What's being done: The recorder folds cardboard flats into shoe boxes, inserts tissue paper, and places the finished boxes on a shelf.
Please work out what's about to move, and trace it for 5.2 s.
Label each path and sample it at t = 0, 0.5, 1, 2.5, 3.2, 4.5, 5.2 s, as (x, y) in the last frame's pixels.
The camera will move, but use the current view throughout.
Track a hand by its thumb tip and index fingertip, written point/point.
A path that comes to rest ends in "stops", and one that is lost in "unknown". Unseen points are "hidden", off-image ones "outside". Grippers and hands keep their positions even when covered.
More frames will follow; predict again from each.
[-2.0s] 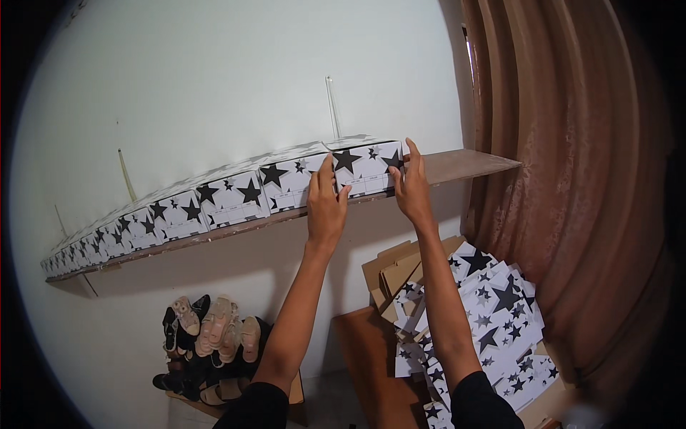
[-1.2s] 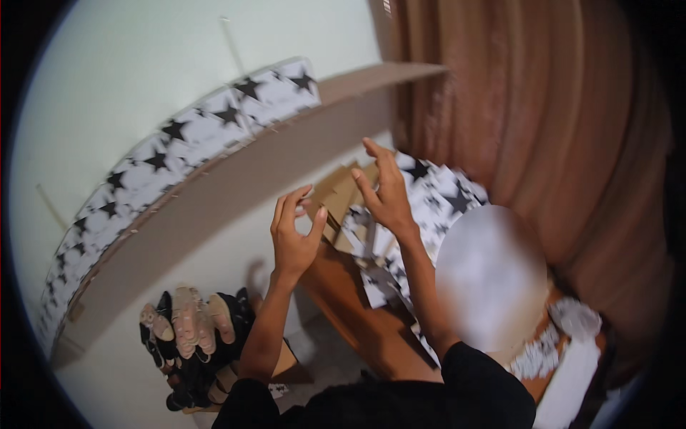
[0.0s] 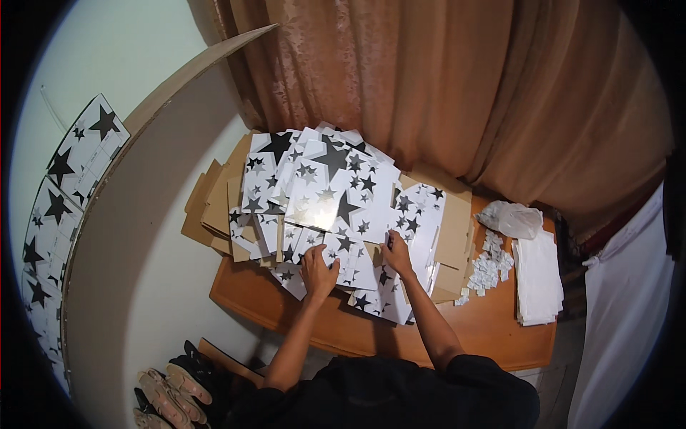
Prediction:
star-patterned folding cardboard shoe box: (341, 196) (345, 191) (341, 196) (532, 365) (508, 339) (509, 327) (506, 328)
left hand: (337, 262)/(323, 246) (335, 253)/(312, 239) (362, 239)/(318, 200) (481, 355)/(485, 346) (476, 339)/(477, 311) (483, 348)/(483, 317) (482, 340)/(486, 310)
right hand: (381, 244)/(389, 229) (387, 227)/(390, 221) (367, 257)/(366, 247) (552, 355)/(560, 338) (518, 325)/(524, 310) (499, 333)/(512, 308) (491, 332)/(499, 312)

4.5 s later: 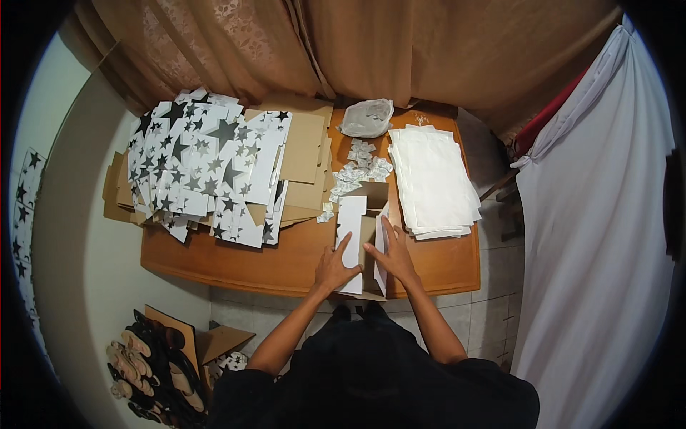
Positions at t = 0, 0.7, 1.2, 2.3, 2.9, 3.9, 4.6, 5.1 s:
star-patterned folding cardboard shoe box: (362, 241) (360, 241) (359, 247) (350, 244) (351, 245) stops
left hand: (359, 270)/(349, 234) (350, 260)/(349, 225) (339, 255)/(361, 229) (358, 272)/(359, 242) (356, 266)/(357, 242) (303, 280)/(297, 241) (324, 279)/(330, 250) (327, 280)/(332, 256)
right hand: (365, 251)/(385, 220) (363, 251)/(372, 227) (402, 223)/(426, 199) (393, 258)/(379, 238) (389, 266)/(377, 247) (378, 266)/(379, 245) (357, 251)/(366, 233) (347, 248)/(341, 234)

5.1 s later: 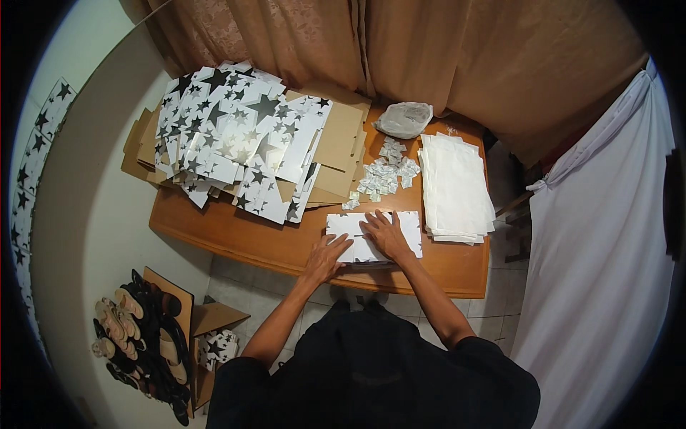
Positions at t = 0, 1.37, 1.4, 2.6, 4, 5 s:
star-patterned folding cardboard shoe box: (373, 238) (369, 239) (369, 239) (368, 220) (364, 235) (368, 241)
left hand: (342, 265)/(352, 241) (346, 249)/(323, 222) (345, 249)/(321, 223) (328, 251)/(316, 233) (351, 249)/(350, 246) (341, 218)/(342, 205)
right hand: (367, 237)/(362, 223) (397, 244)/(415, 219) (394, 247)/(412, 221) (399, 251)/(414, 240) (408, 224)/(427, 221) (397, 216)/(386, 199)

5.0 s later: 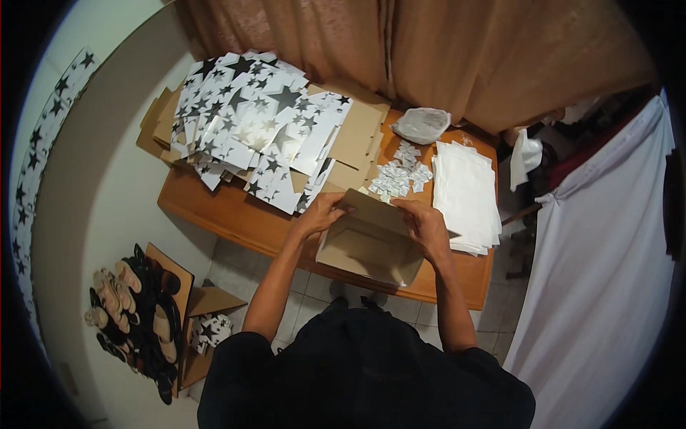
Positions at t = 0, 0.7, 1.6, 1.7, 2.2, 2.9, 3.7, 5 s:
star-patterned folding cardboard shoe box: (375, 238) (333, 231) (363, 218) (371, 219) (376, 218) (377, 219) (378, 174) (378, 174)
white tissue paper sheet: (467, 195) (467, 195) (467, 195) (467, 195) (467, 195) (467, 195) (467, 195) (464, 163)
left hand: (351, 214)/(353, 202) (301, 218)/(300, 216) (322, 246)/(314, 227) (328, 241)/(320, 222) (327, 239)/(328, 224) (335, 249)/(330, 226) (384, 230)/(381, 214) (442, 190)/(444, 177)
right hand: (406, 216)/(397, 198) (389, 232)/(392, 221) (412, 242)/(413, 226) (415, 244)/(417, 227) (404, 250)/(414, 230) (397, 257)/(415, 233) (438, 251)/(453, 240) (463, 203)/(470, 195)

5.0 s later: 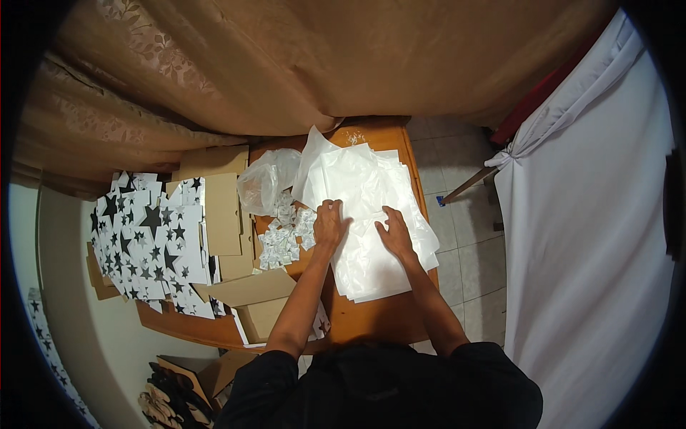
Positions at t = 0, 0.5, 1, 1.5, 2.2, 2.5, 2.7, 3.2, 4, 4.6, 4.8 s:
white tissue paper sheet: (352, 184) (350, 190) (332, 223) (301, 289) (267, 319) (268, 316) (277, 310) (267, 325) (285, 307) (292, 303) (292, 303)
left hand: (344, 221)/(340, 204) (342, 220)/(338, 213) (324, 277)/(320, 265) (209, 327)/(242, 308) (223, 323)/(232, 314) (231, 320)/(232, 315) (243, 317)/(239, 310) (240, 325)/(230, 317) (282, 311)/(274, 292) (289, 316)/(280, 290) (288, 317)/(279, 290)
right hand: (377, 225)/(385, 208) (387, 224)/(395, 212) (377, 258)/(382, 252) (362, 291)/(361, 277) (319, 311)/(320, 301) (325, 309)/(329, 299) (334, 307)/(341, 297) (315, 319)/(318, 302) (300, 300)/(294, 289) (310, 298)/(303, 282) (311, 298)/(305, 282)

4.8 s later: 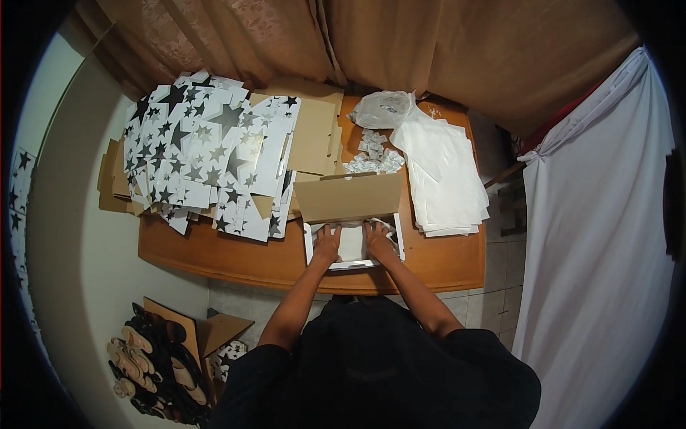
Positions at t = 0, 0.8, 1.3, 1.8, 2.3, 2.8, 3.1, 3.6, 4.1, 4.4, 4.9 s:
star-patterned folding cardboard shoe box: (353, 224) (353, 224) (353, 224) (357, 223) (335, 229) (316, 242) stops
white tissue paper sheet: (353, 241) (357, 242) (351, 243) (357, 242) (337, 248) (322, 257) (327, 257) (311, 254) stops
left hand: (340, 258)/(339, 227) (334, 256)/(339, 226) (338, 250)/(332, 236) (323, 231)/(321, 230) (297, 260)/(294, 251) (286, 276)/(280, 271) (291, 264)/(281, 257) (391, 206)/(387, 200) (385, 191)/(381, 183) (386, 194)/(381, 185) (389, 190)/(388, 187)
right hand: (371, 240)/(367, 224) (368, 245)/(380, 227) (369, 240)/(375, 231) (391, 233)/(390, 220) (384, 234)/(386, 225) (363, 236)/(366, 227) (370, 231)/(373, 222) (395, 205)/(399, 199) (395, 190)/(398, 184) (392, 189)/(396, 181) (398, 188)/(398, 189)

